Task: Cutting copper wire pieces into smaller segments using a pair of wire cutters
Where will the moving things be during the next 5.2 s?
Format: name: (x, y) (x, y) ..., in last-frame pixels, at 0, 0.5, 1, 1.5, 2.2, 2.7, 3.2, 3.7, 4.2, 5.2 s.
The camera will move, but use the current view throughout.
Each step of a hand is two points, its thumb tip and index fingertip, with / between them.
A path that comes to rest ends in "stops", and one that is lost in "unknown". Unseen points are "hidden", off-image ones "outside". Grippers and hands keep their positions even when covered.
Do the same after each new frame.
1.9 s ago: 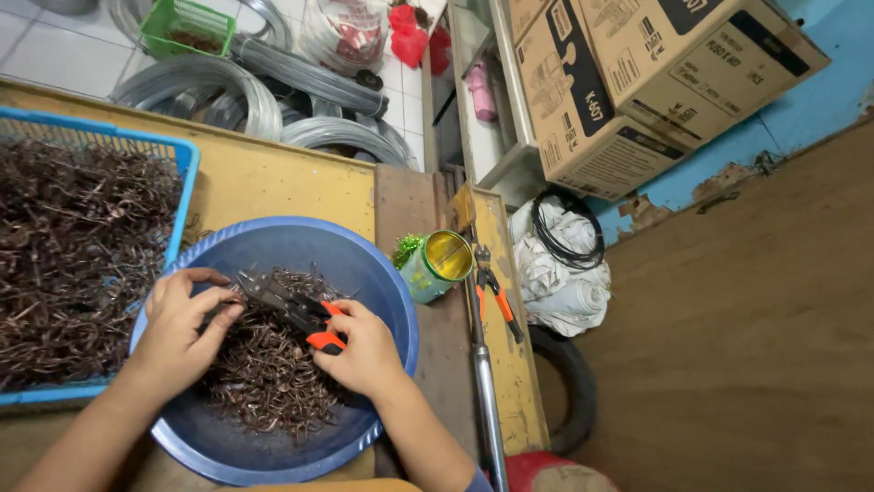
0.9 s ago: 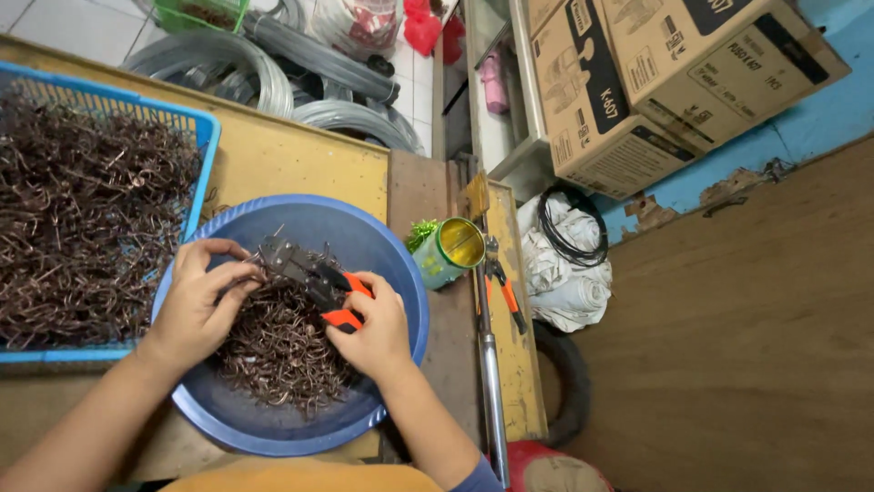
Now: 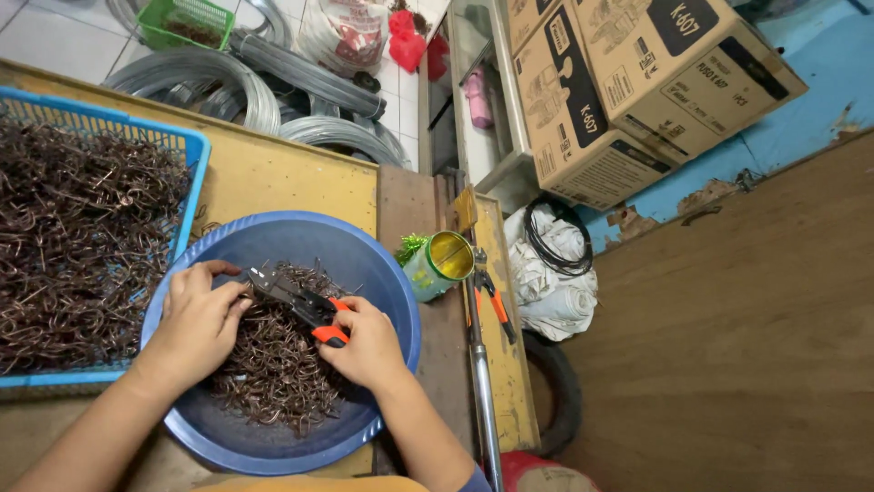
left hand: (243, 305)/(246, 299) (244, 302)/(253, 298) (253, 305)/(255, 304) (261, 307)/(258, 302) (257, 304)/(254, 301) (255, 298)/(259, 290) (250, 300)/(261, 297) stops
right hand: (324, 346)/(333, 339) (324, 342)/(336, 333) (326, 340)/(339, 318) (326, 342)/(335, 291) (322, 337)/(327, 307) (336, 331)/(341, 323) (336, 330)/(340, 325) (349, 330)/(345, 321) (348, 319)/(341, 311) (326, 338)/(337, 324)

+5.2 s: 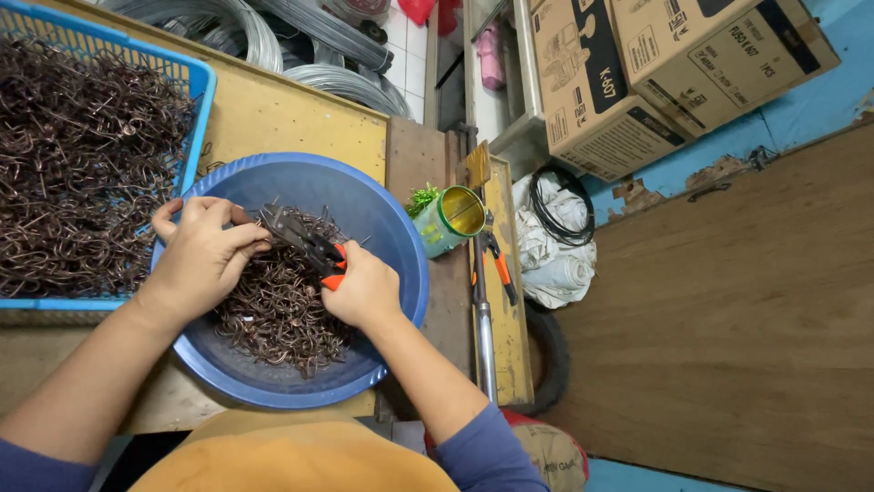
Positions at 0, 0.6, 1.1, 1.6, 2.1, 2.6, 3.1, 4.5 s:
left hand: (260, 242)/(268, 244) (259, 239)/(259, 234) (256, 238)/(260, 235) (252, 235)/(255, 233) (248, 234)/(250, 230) (247, 232)/(250, 230) (248, 237)/(249, 233) (132, 210)/(92, 194)
right hand: (333, 285)/(344, 272) (331, 293)/(334, 246) (331, 281)/(341, 268) (327, 274)/(341, 269) (319, 279)/(340, 275) (331, 277)/(353, 229) (328, 275)/(339, 270) (337, 277)/(326, 252)

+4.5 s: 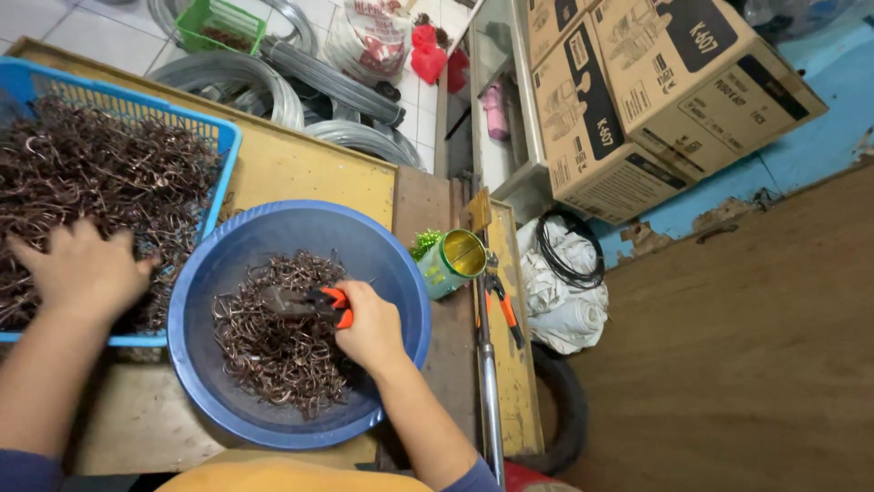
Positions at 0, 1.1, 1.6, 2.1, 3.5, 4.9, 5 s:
orange-handled wire cutters: (320, 305) (294, 333) (297, 335) (296, 336) (369, 274) (341, 281) (332, 284)
small bunch of copper wire: hidden hidden hidden (141, 227) (286, 281) (267, 262) (266, 261)
left hand: (161, 256)/(127, 241) (138, 247)/(139, 234) (146, 241)/(139, 231) (145, 240)/(139, 216) (285, 282)/(283, 271) (271, 274)/(266, 270) (271, 275)/(268, 269)
right hand: (342, 318)/(334, 294) (337, 336)/(326, 320) (337, 336)/(328, 322) (336, 337)/(327, 324) (355, 303)/(353, 289) (351, 318)/(366, 279) (345, 323)/(361, 281)

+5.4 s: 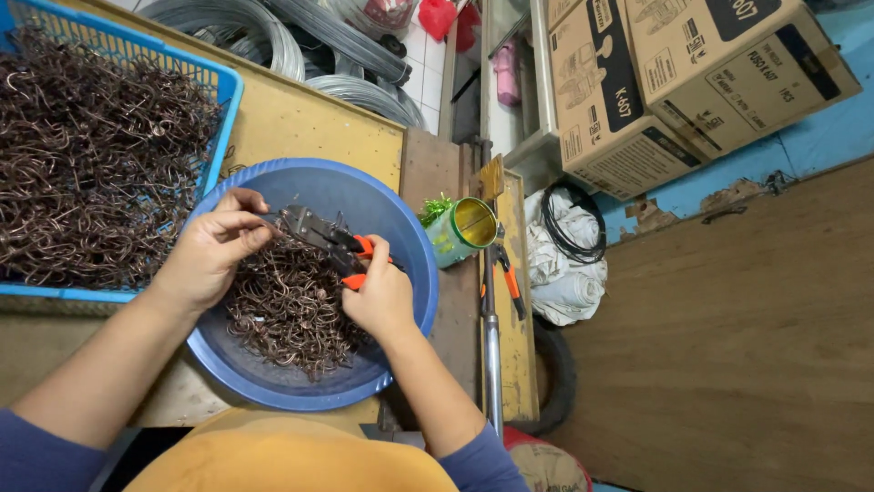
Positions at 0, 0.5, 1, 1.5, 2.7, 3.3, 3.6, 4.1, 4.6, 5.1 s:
small bunch of copper wire: (273, 223) (284, 233) (288, 238) (280, 230) (282, 225) (276, 223) (275, 218) (274, 218) (275, 222) (267, 218)
left hand: (272, 232)/(275, 234) (281, 241)/(283, 248) (285, 246)/(286, 255) (274, 236)/(278, 243) (281, 234)/(282, 233) (277, 229)/(277, 230) (272, 223)/(273, 221) (272, 228)/(272, 218) (275, 234)/(278, 222) (266, 226)/(269, 216)
right hand: (354, 287)/(368, 245) (361, 289)/(379, 237) (373, 293)/(377, 242) (355, 283)/(362, 242) (359, 284)/(368, 232) (341, 287)/(350, 259) (333, 283)/(357, 245) (350, 287)/(356, 238) (351, 285)/(356, 266) (345, 288)/(363, 278)

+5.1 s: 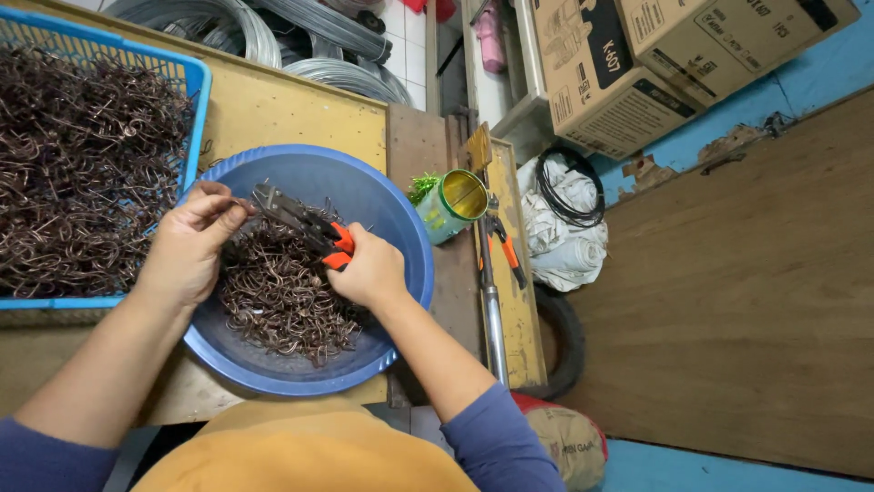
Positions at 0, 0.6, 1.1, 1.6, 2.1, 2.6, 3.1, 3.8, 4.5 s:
orange-handled wire cutters: (315, 230) (315, 232) (380, 220) (326, 229) (325, 229) (325, 229) (327, 229) (344, 219) (353, 216)
small bunch of copper wire: hidden hidden hidden hidden hidden (64, 96) (75, 98) (234, 182) (275, 220)
left hand: (245, 212)/(247, 202) (243, 211)/(240, 199) (311, 263)/(314, 224) (129, 131)/(98, 99) (127, 136)/(110, 117) (83, 101)/(72, 79) (85, 100)/(75, 82) (230, 192)/(246, 146) (263, 229)/(276, 212)
right hand: (335, 268)/(351, 256) (331, 267)/(344, 262) (351, 245)/(359, 208) (347, 264)/(342, 207) (344, 263)/(346, 210) (344, 265)/(348, 210) (346, 263)/(351, 208) (350, 254)/(365, 203) (356, 252)/(367, 204)

